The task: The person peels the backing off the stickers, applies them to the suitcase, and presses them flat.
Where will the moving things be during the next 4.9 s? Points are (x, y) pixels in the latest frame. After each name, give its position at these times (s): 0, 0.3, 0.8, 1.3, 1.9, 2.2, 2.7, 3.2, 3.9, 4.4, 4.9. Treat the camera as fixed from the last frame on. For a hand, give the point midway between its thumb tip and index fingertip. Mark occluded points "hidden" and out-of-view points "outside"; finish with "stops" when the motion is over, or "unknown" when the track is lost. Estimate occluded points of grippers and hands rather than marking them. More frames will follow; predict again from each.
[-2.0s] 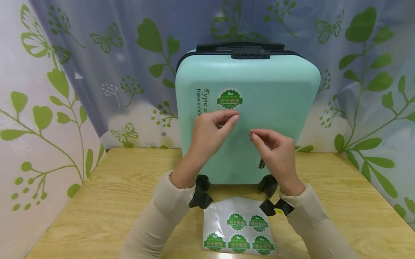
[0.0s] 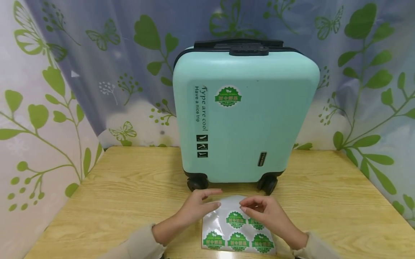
glossy white sticker backing sheet: (237, 222) (237, 222) (239, 227) (241, 229) (239, 230) (240, 233) (240, 226) stops
round green sticker: (236, 220) (236, 220) (238, 224) (239, 229) (237, 229) (237, 229) (239, 222) (239, 219) stops
left hand: (222, 194) (221, 196) (221, 202) (221, 207) (224, 210) (225, 215) (226, 211) stops
right hand: (240, 202) (238, 209) (236, 214) (235, 216) (235, 217) (234, 216) (234, 214) (233, 211) (233, 212) (232, 216) (233, 217)

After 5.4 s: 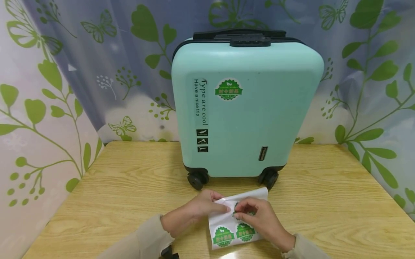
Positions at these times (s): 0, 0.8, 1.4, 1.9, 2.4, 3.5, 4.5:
left hand: (229, 204) (229, 205) (229, 205) (228, 204) (227, 205) (223, 201) (223, 195)
right hand: (232, 208) (231, 211) (231, 210) (230, 210) (231, 210) (236, 211) (241, 215)

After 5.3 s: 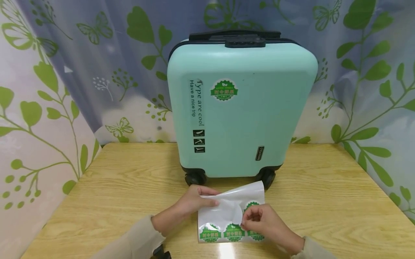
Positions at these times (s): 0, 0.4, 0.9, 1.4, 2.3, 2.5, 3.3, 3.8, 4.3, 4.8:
glossy white sticker backing sheet: (232, 214) (231, 215) (229, 215) (228, 220) (226, 227) stops
round green sticker: (237, 214) (238, 217) (240, 219) (237, 214) (235, 200) (236, 192) (236, 168) (234, 166) (235, 165) (232, 160)
left hand: (219, 196) (218, 195) (217, 196) (217, 195) (216, 188) (216, 186) (230, 174) (233, 173) (233, 171) (226, 162)
right hand: (241, 219) (242, 222) (244, 220) (244, 218) (242, 204) (242, 197) (241, 176) (237, 171) (233, 169) (232, 166)

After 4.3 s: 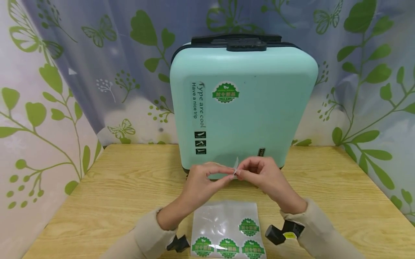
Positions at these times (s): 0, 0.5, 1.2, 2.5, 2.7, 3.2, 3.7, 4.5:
round green sticker: (236, 166) (233, 161) (226, 147) (230, 131) (229, 129) (228, 123) (225, 120) (225, 117)
left hand: (234, 173) (227, 164) (216, 149) (216, 134) (216, 130) (216, 126) (215, 123) (214, 120)
right hand: (234, 170) (233, 168) (235, 152) (237, 134) (237, 131) (235, 124) (235, 121) (234, 119)

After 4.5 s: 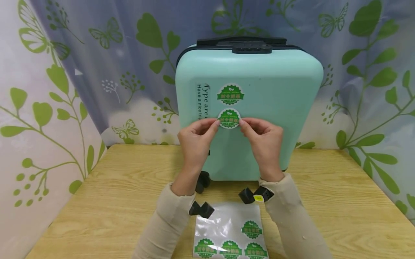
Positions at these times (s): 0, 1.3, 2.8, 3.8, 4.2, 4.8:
left hand: (218, 121) (219, 120) (218, 121) (229, 120) (233, 117) (238, 116)
right hand: (238, 121) (237, 120) (237, 119) (237, 121) (238, 122) (239, 131)

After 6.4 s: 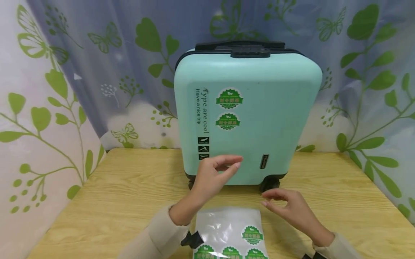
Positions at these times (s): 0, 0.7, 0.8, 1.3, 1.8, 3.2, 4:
left hand: (239, 160) (239, 186) (241, 191) (245, 206) (246, 213) (247, 216) (247, 210)
right hand: (258, 195) (258, 208) (258, 209) (259, 214) (258, 216) (256, 216) (249, 210)

